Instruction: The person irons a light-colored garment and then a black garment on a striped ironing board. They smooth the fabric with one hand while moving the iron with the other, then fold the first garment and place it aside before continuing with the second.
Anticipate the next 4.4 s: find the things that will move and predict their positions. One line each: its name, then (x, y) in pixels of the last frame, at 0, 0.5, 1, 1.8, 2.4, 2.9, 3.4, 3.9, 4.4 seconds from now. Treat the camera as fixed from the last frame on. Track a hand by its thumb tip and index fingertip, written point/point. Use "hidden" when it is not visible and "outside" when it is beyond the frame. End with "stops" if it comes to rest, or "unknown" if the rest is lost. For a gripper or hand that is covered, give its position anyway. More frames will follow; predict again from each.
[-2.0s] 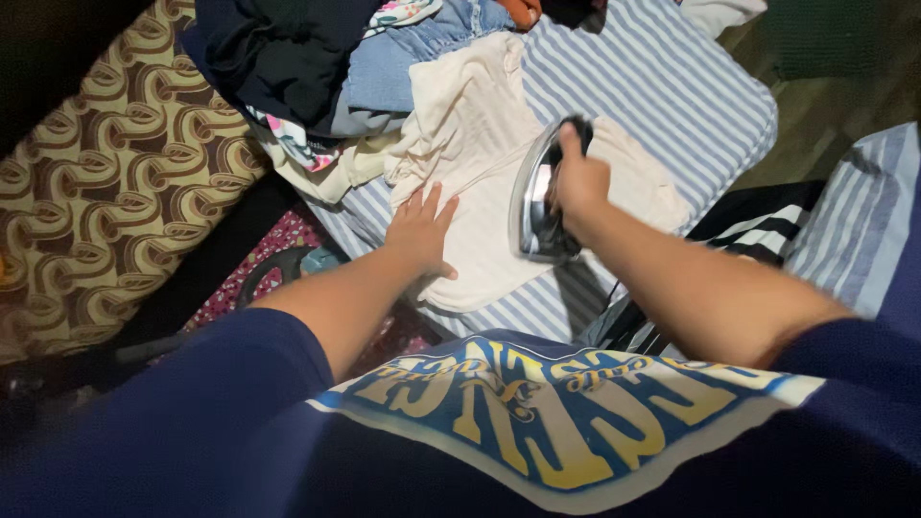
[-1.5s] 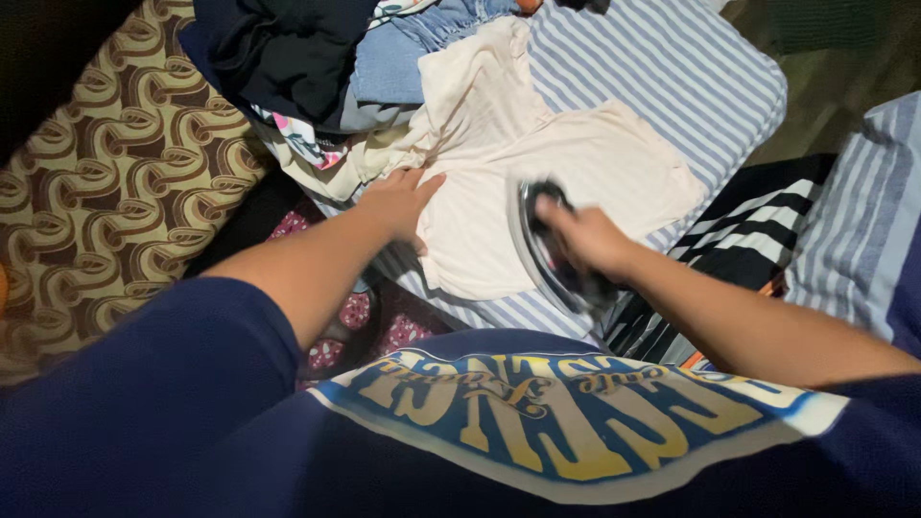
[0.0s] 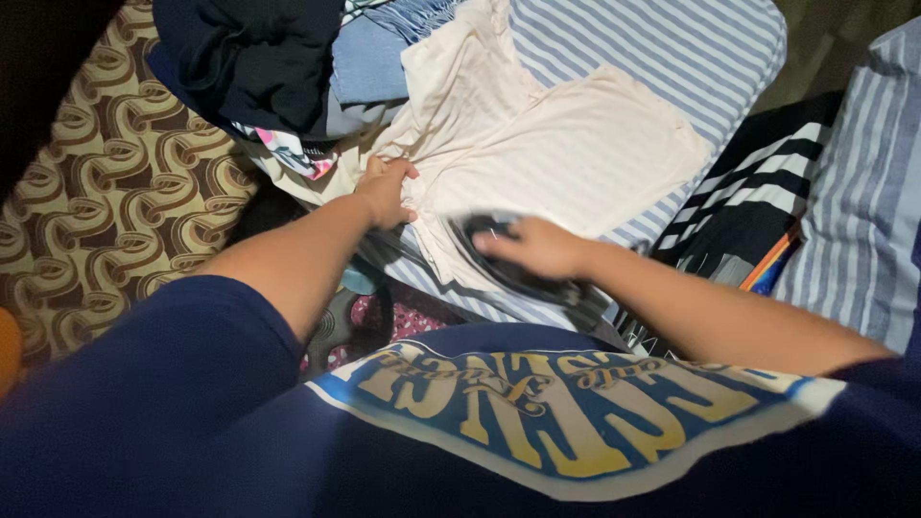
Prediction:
black and chrome clothes iron: (515, 259) (483, 258) (576, 194) (533, 205) (565, 131) (547, 216) (554, 160) stops
pale cream garment: (530, 147) (528, 148) (514, 157) (510, 151) (494, 151) (509, 147) (496, 160) stops
left hand: (412, 221)/(412, 177) (413, 219)/(414, 175) (421, 237)/(408, 180) stops
right hand: (482, 241)/(504, 260) (454, 239)/(483, 262) (603, 131)/(593, 180) (570, 137)/(547, 187) (612, 48)/(589, 97) (552, 161)/(553, 207) (553, 98)/(559, 143) stops

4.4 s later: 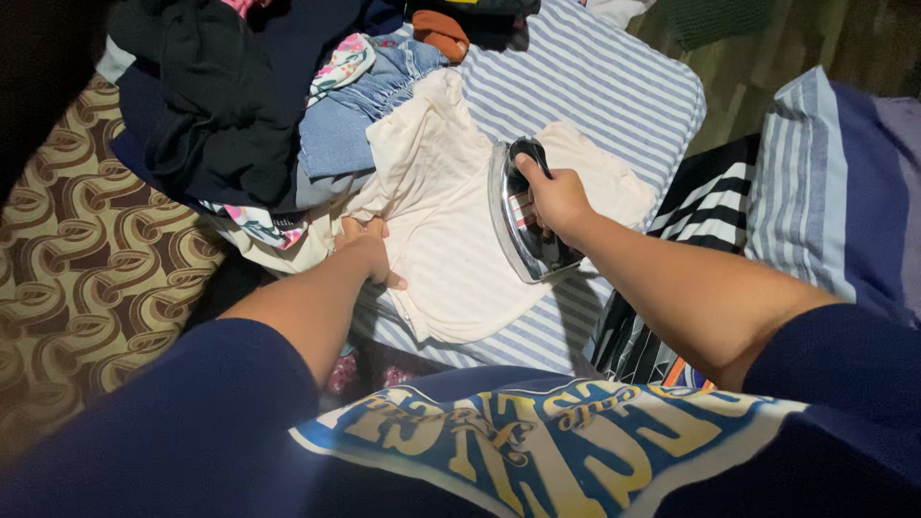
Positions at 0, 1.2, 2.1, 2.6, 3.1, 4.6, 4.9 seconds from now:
black and chrome clothes iron: (531, 211) (527, 207) (527, 209) (529, 206) (531, 207) (509, 278) (546, 189)
right hand: (520, 156)/(532, 197) (518, 154)/(534, 191) (518, 153)/(535, 189) (520, 152)/(538, 188) (523, 151)/(531, 194) (515, 226)/(515, 264) (579, 113)/(558, 155)

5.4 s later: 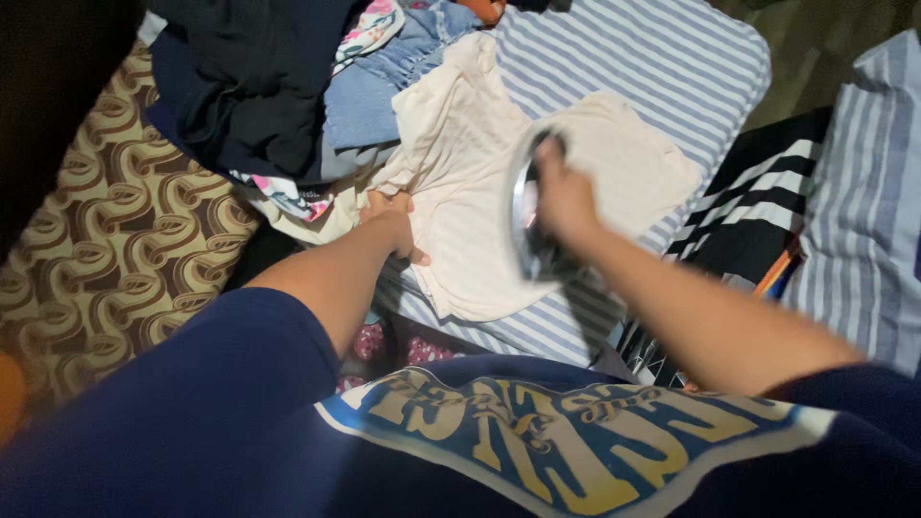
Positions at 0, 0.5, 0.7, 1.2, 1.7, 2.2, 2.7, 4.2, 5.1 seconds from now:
black and chrome clothes iron: (544, 206) (612, 199) (628, 179) (620, 188) (566, 239) (561, 151) (540, 236) (589, 211) (549, 270)
left hand: (426, 266)/(405, 208) (424, 263)/(403, 206) (424, 266)/(400, 207) (424, 264)/(399, 206) (421, 259)/(399, 202) (419, 257)/(403, 202) (445, 281)/(436, 186) (447, 279)/(429, 181) (444, 283)/(429, 182)
right hand: (549, 143)/(539, 197) (630, 134)/(613, 177) (676, 109)/(651, 158) (656, 118)/(638, 171) (576, 181)/(572, 225) (573, 78)/(569, 129) (538, 181)/(543, 226) (587, 166)/(597, 198) (543, 224)/(551, 259)

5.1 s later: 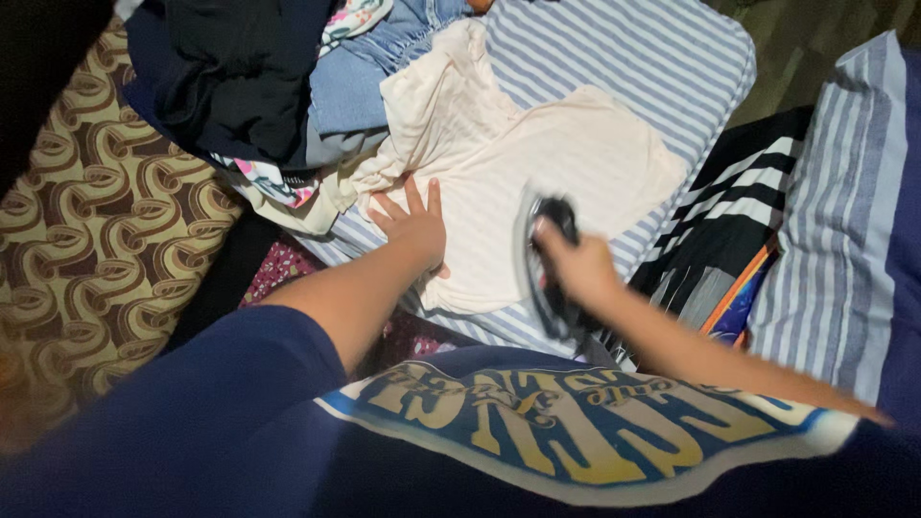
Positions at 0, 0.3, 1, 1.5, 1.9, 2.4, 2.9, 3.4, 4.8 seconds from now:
black and chrome clothes iron: (551, 265) (546, 237) (539, 201) (515, 251) (497, 214) (552, 287) (536, 175) (536, 214) (557, 246)
right hand: (545, 219)/(553, 254) (546, 185)/(544, 223) (525, 153)/(532, 193) (497, 221)/(507, 240) (470, 172)/(487, 193) (536, 251)/(545, 271) (530, 118)/(539, 155) (523, 169)/(529, 204) (537, 210)/(549, 236)

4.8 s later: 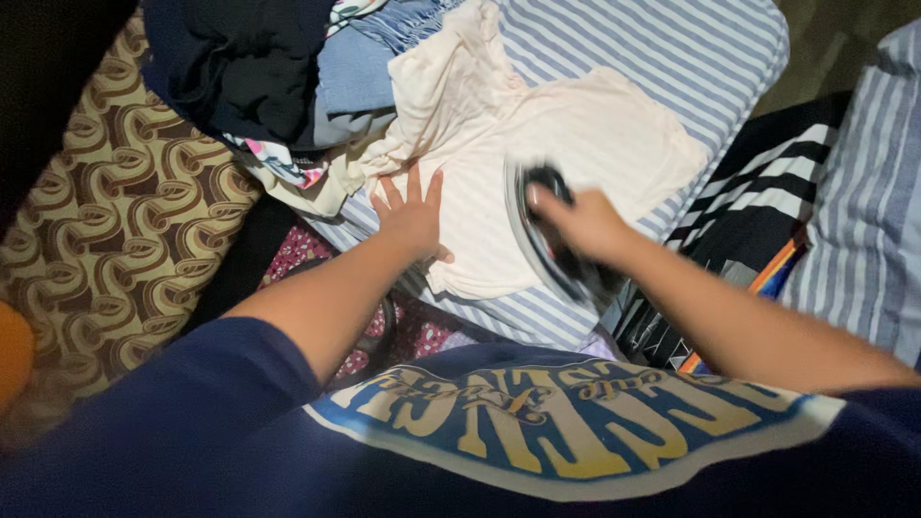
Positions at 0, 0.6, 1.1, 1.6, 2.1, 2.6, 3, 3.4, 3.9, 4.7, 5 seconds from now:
black and chrome clothes iron: (554, 233) (506, 222) (564, 275) (651, 125) (593, 206) (652, 205) (663, 173) (566, 229) (556, 163) stops
left hand: (450, 264)/(436, 168) (433, 210)/(427, 174) (450, 208)/(440, 152) (464, 264)/(444, 162) (465, 262)/(444, 161) (466, 261)/(446, 161) (466, 260)/(445, 159) (468, 256)/(447, 155) stops
right hand: (534, 195)/(547, 223) (479, 198)/(495, 213) (540, 247)/(559, 260) (678, 50)/(675, 90) (597, 148)/(594, 190) (691, 143)/(676, 179) (697, 99)/(683, 143) (553, 187)/(558, 214) (542, 108)/(553, 145) (544, 111)/(559, 151) (544, 110)/(560, 152)

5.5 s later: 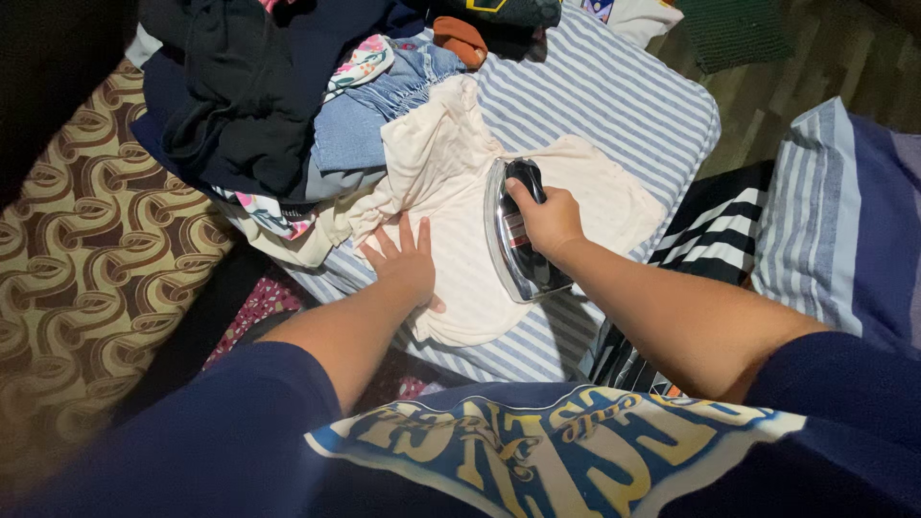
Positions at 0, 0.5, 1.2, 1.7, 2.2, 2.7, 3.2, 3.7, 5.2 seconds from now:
black and chrome clothes iron: (522, 230) (523, 230) (523, 229) (523, 227) (525, 228) (525, 230) (530, 230) (542, 252) (562, 201)
right hand: (508, 181)/(522, 216) (510, 181)/(523, 215) (509, 180)/(522, 213) (509, 179)/(524, 214) (510, 180)/(524, 215) (511, 181)/(526, 215) (518, 180)/(524, 210) (526, 213)/(530, 238) (569, 144)/(566, 180)

